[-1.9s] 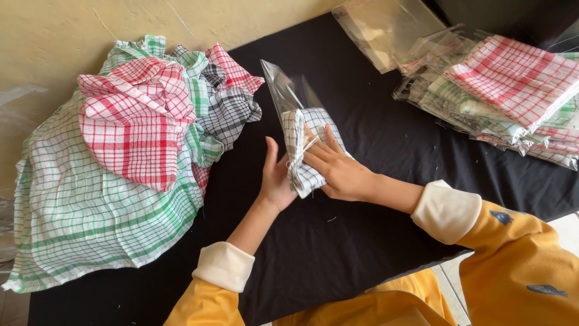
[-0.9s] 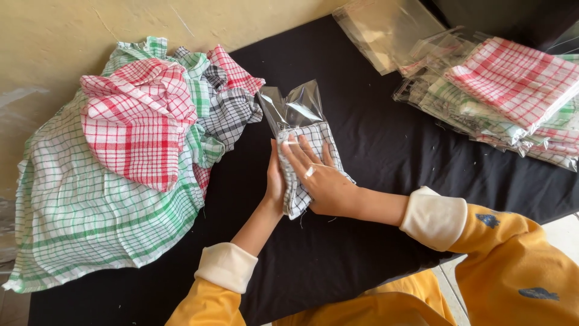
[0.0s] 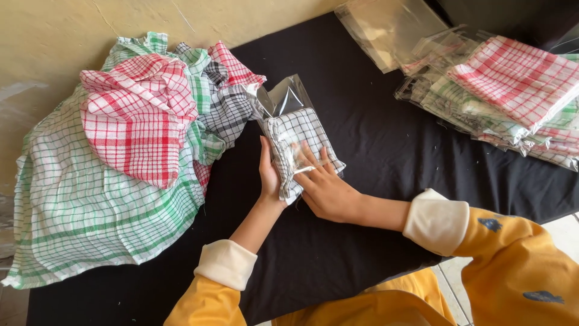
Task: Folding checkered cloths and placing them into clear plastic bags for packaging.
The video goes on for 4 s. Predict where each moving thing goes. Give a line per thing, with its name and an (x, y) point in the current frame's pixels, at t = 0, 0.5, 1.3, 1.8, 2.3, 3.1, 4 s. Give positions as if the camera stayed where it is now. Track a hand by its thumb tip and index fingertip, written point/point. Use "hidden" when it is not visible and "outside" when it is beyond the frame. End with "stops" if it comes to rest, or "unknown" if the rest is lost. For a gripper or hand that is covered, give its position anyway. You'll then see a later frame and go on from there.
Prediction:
black and white checkered cloth: (300, 152) (301, 144) (289, 136) (289, 137) (291, 140) (292, 142) (294, 144)
clear plastic bag: (294, 136) (296, 138) (294, 153) (293, 152) (296, 155) stops
left hand: (259, 132)/(286, 124) (266, 128)/(295, 128) (253, 126)/(279, 119) (250, 126)/(285, 121) (243, 130)/(272, 124) (237, 132)/(267, 123) (274, 128)/(288, 123)
right hand: (304, 192)/(291, 173) (297, 180)/(282, 149) (287, 171)/(268, 142) (289, 180)/(271, 130) (305, 180)/(267, 148) (288, 155)/(269, 143) (282, 153)/(269, 143)

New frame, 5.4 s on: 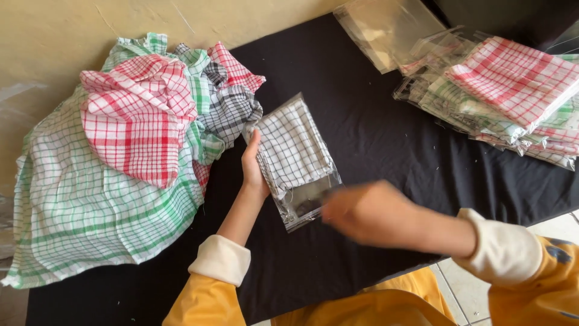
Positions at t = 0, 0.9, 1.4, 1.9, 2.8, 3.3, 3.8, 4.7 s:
black and white checkered cloth: (291, 147) (318, 169) (306, 180) (307, 182) (306, 214) outside (539, 86) (539, 86)
clear plastic bag: (295, 161) (313, 161) (305, 171) (305, 172) (307, 201) outside (553, 87) (553, 87)
left hand: (258, 126)/(267, 122) (286, 172)/(287, 171) (298, 170)/(294, 147) (307, 174)/(296, 148) (262, 154)/(264, 146) (257, 151)/(264, 145) (260, 152)/(267, 145) (187, 195)/(183, 185)
right hand: (325, 219)/(325, 209) (338, 144)/(332, 139) (304, 181)/(297, 150) (307, 190)/(302, 154) (322, 180)/(324, 173) outside (559, 78)/outside (415, 112)/(414, 83)

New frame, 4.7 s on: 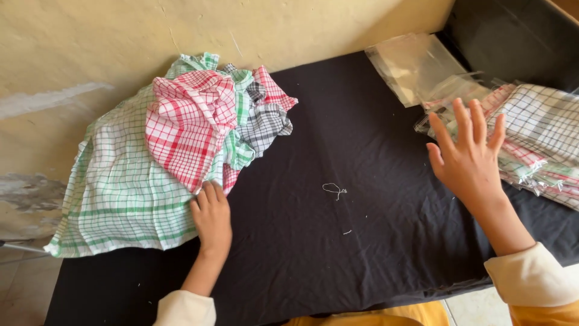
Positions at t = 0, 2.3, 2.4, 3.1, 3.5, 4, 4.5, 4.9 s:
green checkered cloth: (127, 190) (336, 133) (327, 160) (346, 219) (340, 221) (332, 202) (330, 213) (331, 213)
left hand: (216, 193)/(213, 184) (184, 196)/(191, 188) (203, 244)/(214, 240) (241, 298)/(244, 297) (258, 153)/(244, 142) (218, 121)/(212, 121) (263, 145)/(257, 135) (265, 159)/(254, 138)
right hand: (432, 143)/(433, 117) (502, 145)/(500, 132) (496, 172)/(494, 163) (469, 235)/(459, 228) (357, 114)/(351, 88) (380, 93)/(386, 78) (346, 120)/(342, 101) (355, 126)/(357, 105)

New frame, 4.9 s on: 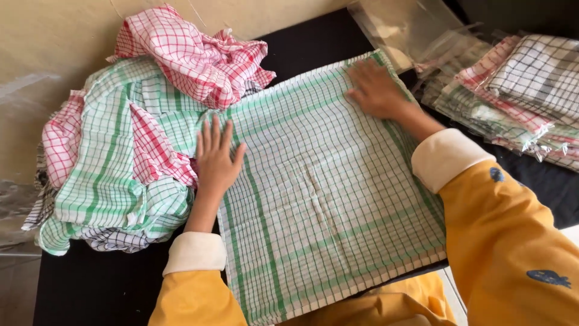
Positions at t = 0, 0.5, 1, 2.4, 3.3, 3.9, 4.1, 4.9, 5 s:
green checkered cloth: (326, 190) (330, 185) (322, 185) (330, 181) (339, 204) (334, 191) stops
left hand: (247, 142)/(232, 119) (281, 184)/(263, 158) (297, 239)/(287, 199) (231, 313)/(237, 303) (203, 297)/(203, 309) (207, 218)/(208, 217) (212, 214)/(211, 216) (281, 226)/(277, 200) (305, 239)/(297, 204)
right hand: (344, 94)/(345, 69) (344, 159)/(339, 127) (373, 202)/(368, 165) (496, 236)/(481, 230) unknown

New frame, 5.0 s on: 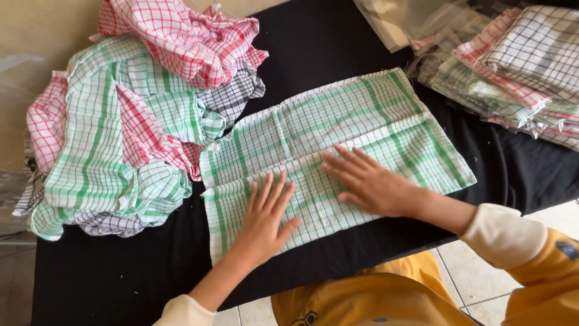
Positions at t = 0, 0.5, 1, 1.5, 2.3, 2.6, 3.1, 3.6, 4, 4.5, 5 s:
green checkered cloth: (329, 168) (327, 167) (325, 173) (324, 172) (335, 192) (335, 194) (336, 187) stops
left hand: (299, 217)/(292, 183) (245, 201)/(230, 173) (218, 137)/(220, 123) (205, 136)/(200, 133) (226, 260)/(229, 254) (229, 268)/(230, 264) (287, 199)/(289, 172) (303, 219)/(283, 174) (247, 222)/(227, 187) (231, 254)/(212, 272) (229, 256)/(217, 263)
right hand: (338, 194)/(325, 166) (399, 160)/(392, 129) (367, 82)/(352, 75) (374, 83)/(371, 73) (481, 189)/(451, 176) (484, 188)/(453, 177) (358, 172)/(346, 160) (351, 185)/(342, 150) (413, 160)/(413, 122) (354, 221)/(338, 180) (320, 253)/(302, 212)

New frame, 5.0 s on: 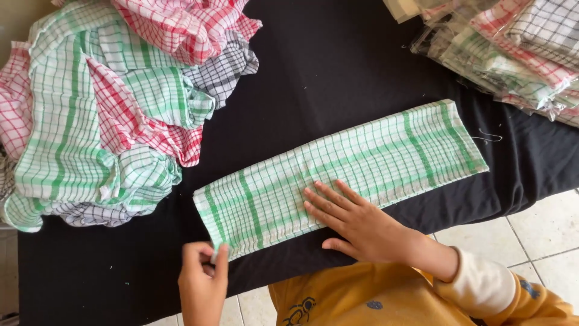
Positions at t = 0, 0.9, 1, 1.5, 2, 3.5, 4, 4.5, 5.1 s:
green checkered cloth: (338, 177) (390, 166) (388, 163) (387, 165) (388, 165) (391, 173) stops
left hand: (225, 248)/(212, 255) (301, 171)/(287, 140) (301, 165)/(296, 134) (310, 163)/(301, 134) (311, 176)/(298, 142) (391, 191)/(367, 139) (340, 158)/(339, 136) (337, 160)/(342, 135) (364, 182)/(352, 136)
right hand: (321, 245)/(302, 203) (374, 167)/(368, 150) (371, 168)/(367, 150) (371, 168)/(379, 135) (330, 203)/(336, 151) (386, 152)/(357, 153) (436, 145)/(421, 126) (415, 152)/(418, 114) (381, 152)/(372, 121)

